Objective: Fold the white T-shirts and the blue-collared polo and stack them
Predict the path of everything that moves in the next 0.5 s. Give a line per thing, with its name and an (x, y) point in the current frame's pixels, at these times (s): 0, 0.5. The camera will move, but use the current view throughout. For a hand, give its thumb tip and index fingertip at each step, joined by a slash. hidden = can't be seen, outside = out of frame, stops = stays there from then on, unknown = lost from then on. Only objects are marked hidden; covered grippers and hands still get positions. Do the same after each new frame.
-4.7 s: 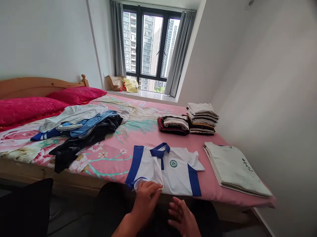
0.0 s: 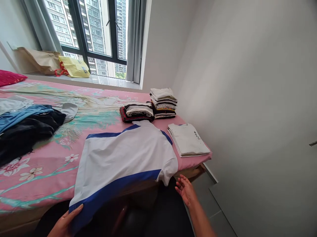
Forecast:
left hand: (85, 205)/(86, 201) (91, 211)/(88, 215)

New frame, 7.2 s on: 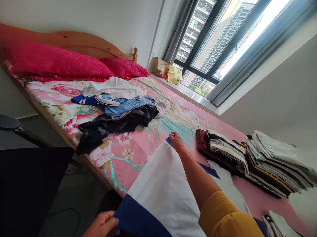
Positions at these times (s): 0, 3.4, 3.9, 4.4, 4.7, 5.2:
white polo shirt with blue collar and side panels: (176, 194) (190, 196) (197, 203) (196, 205) (202, 216) (206, 219)
right hand: (171, 135)/(171, 131) (261, 232)/(258, 220) outside/(234, 234) outside outside outside

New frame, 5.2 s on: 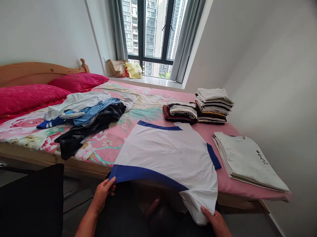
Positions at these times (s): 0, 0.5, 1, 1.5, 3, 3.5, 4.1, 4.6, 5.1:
white polo shirt with blue collar and side panels: (167, 155) (167, 156) (166, 141) stops
left hand: (116, 178)/(114, 184) (116, 174)/(113, 185) (126, 141)/(125, 148) (124, 150)/(122, 150) unknown
right hand: (202, 206)/(199, 208) (213, 202)/(206, 206) (212, 150)/(208, 154) (212, 167)/(211, 165) (215, 174)/(210, 170) (215, 175)/(212, 169) (217, 170)/(217, 171) (191, 178)/(186, 169) (186, 170)/(186, 160)

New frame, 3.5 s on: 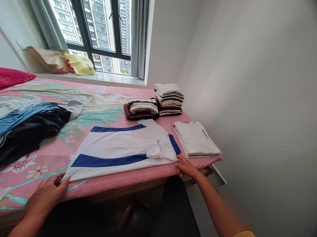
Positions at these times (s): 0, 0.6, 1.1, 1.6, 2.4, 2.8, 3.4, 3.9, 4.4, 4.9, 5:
right hand: (176, 164)/(174, 159) (177, 158)/(177, 160) (155, 176)/(149, 170) (151, 170)/(150, 160) (166, 146)/(163, 143) (162, 142)/(162, 143) (163, 142)/(162, 143) (160, 151)/(157, 149) (157, 140)/(158, 139) (154, 157)/(151, 152) (159, 162)/(158, 154)

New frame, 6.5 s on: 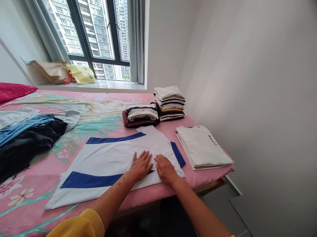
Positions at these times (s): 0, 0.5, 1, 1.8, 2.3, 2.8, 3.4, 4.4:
white polo shirt with blue collar and side panels: (119, 161) (121, 162) (128, 163) (124, 163) (119, 162) (120, 163) (116, 164) (114, 175)
left hand: (151, 164)/(152, 155) (143, 164)/(143, 155) (121, 160)/(122, 150) (103, 144)/(104, 139) (94, 143)/(98, 138) (93, 144)/(97, 139) (92, 144)/(97, 142) (78, 154)/(81, 151)
right hand: (157, 165)/(153, 159) (145, 161)/(147, 152) (143, 164)/(147, 153) (143, 164)/(146, 152) (143, 160)/(145, 151) (147, 125)/(149, 128) (147, 144)/(147, 137) (149, 146)/(153, 144)

